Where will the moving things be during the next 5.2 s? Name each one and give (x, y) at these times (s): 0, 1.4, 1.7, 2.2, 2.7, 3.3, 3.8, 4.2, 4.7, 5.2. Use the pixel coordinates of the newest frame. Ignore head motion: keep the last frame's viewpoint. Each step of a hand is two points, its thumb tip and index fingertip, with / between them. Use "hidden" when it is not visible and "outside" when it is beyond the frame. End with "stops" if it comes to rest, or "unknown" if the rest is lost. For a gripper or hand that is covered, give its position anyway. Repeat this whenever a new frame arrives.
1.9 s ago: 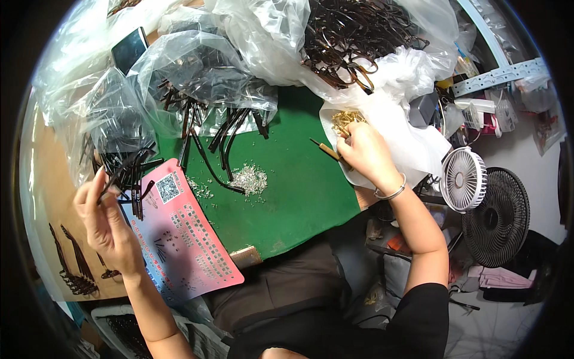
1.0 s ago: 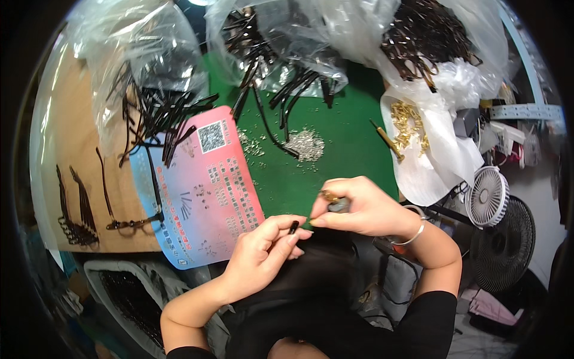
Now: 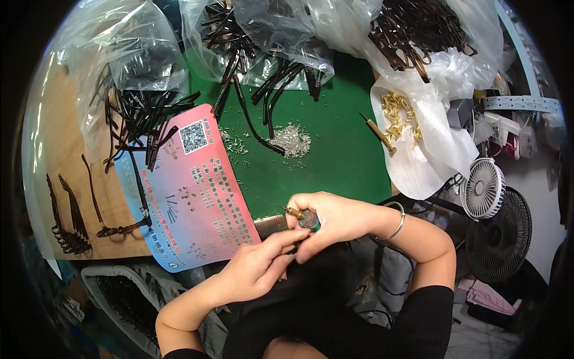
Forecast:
electric screwdriver with brass tip: (307, 219) (332, 182) (287, 217) (278, 215) (288, 214) (305, 202) (358, 139) (388, 101) (400, 103) (328, 211)
small gold screwdriver: (378, 134) (378, 134) (378, 134) (378, 134) (378, 134) (378, 134) (371, 126) (348, 110) stops
dark eyeglass temple arm: (292, 250) (258, 211) (256, 208) (258, 202) (259, 203) hidden hidden hidden hidden hidden
dark eyeglass temple arm: (248, 118) (248, 118) (248, 118) (248, 118) (248, 118) (238, 147) (228, 180) (224, 205) (258, 224) (283, 234)
left hand: (287, 257)/(302, 239) (256, 215)/(260, 197) (257, 211)/(257, 193) (255, 210)/(255, 190) (258, 209)/(259, 192) (240, 88)/(225, 65) (239, 173)/(241, 170) (234, 211)/(236, 201) (271, 218)/(277, 209) (286, 235)/(295, 218)
right hand: (298, 260)/(293, 227) (325, 196)/(307, 172) (287, 231)/(274, 212) (281, 225)/(271, 211) (286, 224)/(272, 203) (305, 216)/(298, 191) (379, 140)/(387, 138) (380, 105)/(387, 104) (390, 108)/(393, 104) (318, 222)/(317, 214)

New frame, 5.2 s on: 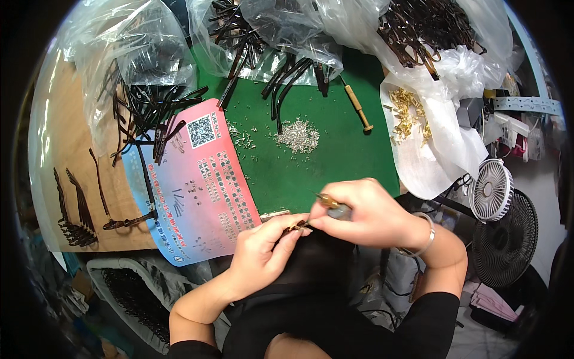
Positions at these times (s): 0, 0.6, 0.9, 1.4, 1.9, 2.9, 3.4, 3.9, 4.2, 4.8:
electric screwdriver with brass tip: (335, 207) (321, 204) (319, 204) (337, 185) (336, 183) (285, 208) (283, 208) (280, 207) (297, 196) (332, 172)
dark eyeglass temple arm: (290, 230) (288, 238) (286, 234) (262, 210) (252, 209) (262, 205) (261, 204) (261, 204) (253, 201) (213, 259)
left hand: (293, 231)/(302, 214) (293, 237)/(305, 220) (287, 234)/(303, 213) (267, 209)/(276, 190) (260, 209)/(266, 194) (262, 209)/(265, 187) (260, 208)/(263, 187) (261, 208)/(266, 187) (256, 202)/(258, 180) (212, 235)/(236, 176)
right hand: (325, 218)/(325, 211) (302, 231)/(304, 219) (309, 221)/(314, 194) (331, 196)/(315, 172) (332, 194)/(313, 171) (287, 212)/(275, 207) (291, 218)/(281, 209) (280, 217)/(274, 205) (305, 224)/(291, 198) (325, 186)/(326, 166)

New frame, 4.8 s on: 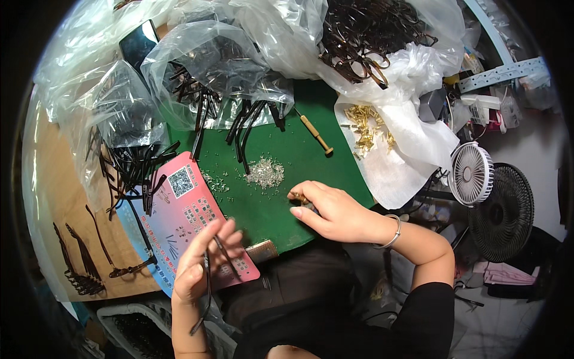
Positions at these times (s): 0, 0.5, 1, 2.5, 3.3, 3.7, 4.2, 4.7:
electric screwdriver with brass tip: (300, 199) (384, 65) (380, 72) (265, 223) (276, 209) (273, 216) (264, 232) (259, 228)
dark eyeglass temple arm: (226, 256) (224, 263) (222, 269) (250, 270) (243, 258) (244, 261) (248, 266) (242, 259)
dark eyeglass temple arm: (208, 292) (193, 235) (170, 253) (172, 261) (218, 279) (221, 285) (190, 259) (191, 257)
brown eyeglass front frame: hidden hidden hidden (234, 266) (242, 276) stops
left hand: (202, 271)/(216, 218) (213, 233)/(218, 234) (202, 236)/(199, 230) (208, 235)/(205, 231) (223, 246)/(228, 232) (225, 248)/(229, 235) (215, 244)/(225, 230) (214, 242)/(224, 230)
right hand: (295, 213)/(295, 194) (382, 72)/(382, 72) (365, 76)/(376, 75) (266, 232)/(248, 209) (273, 224)/(252, 204) (274, 228)/(248, 212) (264, 249)/(242, 239) (261, 239)/(238, 228)

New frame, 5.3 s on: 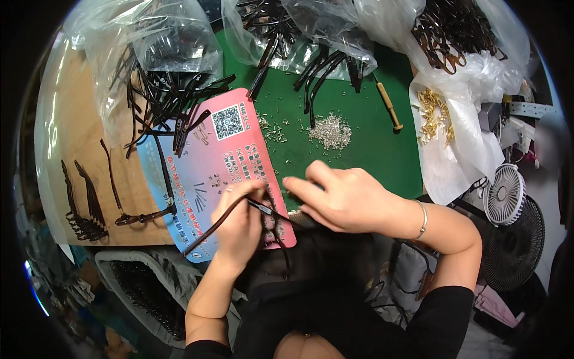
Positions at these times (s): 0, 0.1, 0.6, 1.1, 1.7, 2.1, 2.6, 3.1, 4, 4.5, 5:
electric screwdriver with brass tip: (315, 179) (316, 177) (334, 173) (343, 179) (335, 177) (322, 225) (316, 223) (309, 218) (312, 205) (324, 208) (429, 100)
dark eyeglass temple arm: (278, 215) (270, 188) (213, 243) (283, 287) (282, 287) (266, 285) (266, 284) (267, 282) (165, 166) (162, 168) (159, 171)
dark eyeglass temple arm: (218, 223) (199, 209) (199, 180) (211, 165) (207, 179) (191, 144) (190, 143) (202, 140) (104, 180) (109, 173) (109, 173)
brown eyeglass front frame: (275, 232) (265, 208) (261, 197) (257, 185) (260, 186) (260, 184) (260, 184) (261, 182) (146, 216) (140, 217) (140, 217)
left hand: (245, 191)/(259, 178) (230, 177)/(241, 153) (249, 219)/(233, 199) (280, 241)/(283, 234) (284, 240)/(280, 236) (278, 234)/(276, 234) (277, 233)/(275, 235) (279, 232)/(275, 235) (167, 216)/(160, 215) (183, 138)/(172, 139) (146, 159)/(140, 151)
right hand: (312, 202)/(302, 184) (308, 196)/(295, 171) (320, 185)/(307, 163) (330, 193)/(314, 168) (332, 187)/(311, 163) (316, 242)/(297, 232) (314, 236)/(293, 227) (311, 231)/(299, 221) (320, 217)/(310, 196) (328, 223)/(321, 202) (417, 110)/(422, 109)

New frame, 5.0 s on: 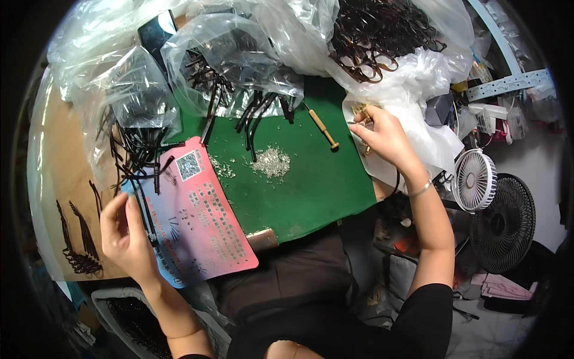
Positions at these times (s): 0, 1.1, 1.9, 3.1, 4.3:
electric screwdriver with brass tip: (365, 114) (284, 225) (276, 235) (285, 204) (280, 204)
dark eyeglass temple arm: (119, 180) (271, 253) (257, 245) (241, 230) (237, 230)
left hand: (129, 199)/(124, 193) (270, 260)/(275, 243) (246, 254)/(248, 233) (241, 235)/(242, 220) (238, 233)/(238, 219)
right hand: (354, 126)/(361, 124) (274, 249)/(276, 244) (264, 251)/(265, 223) (282, 217)/(263, 198) (280, 215)/(261, 195)

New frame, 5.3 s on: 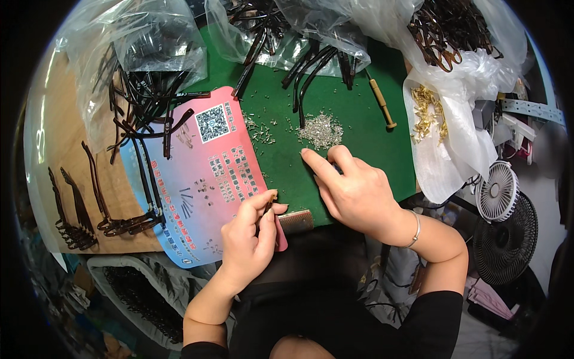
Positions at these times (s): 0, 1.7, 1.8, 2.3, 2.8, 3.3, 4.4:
electric screwdriver with brass tip: (337, 168) (291, 214) (291, 214) (298, 207) (300, 211) (314, 195) (373, 202)
dark eyeglass temple arm: (308, 81) (308, 81) (308, 81) (308, 81) (308, 81) hidden (305, 232)
left hand: (268, 210)/(270, 194) (270, 207)/(267, 191) (270, 207)/(267, 190) (269, 205)/(268, 186) (265, 201)/(265, 182) (312, 67)/(305, 57) (311, 235)/(320, 215)
right hand: (327, 179)/(311, 156) (300, 226)/(287, 209) (300, 226)/(288, 209) (293, 218)/(282, 211) (304, 226)/(298, 198) (319, 212)/(311, 186) (350, 207)/(350, 195)

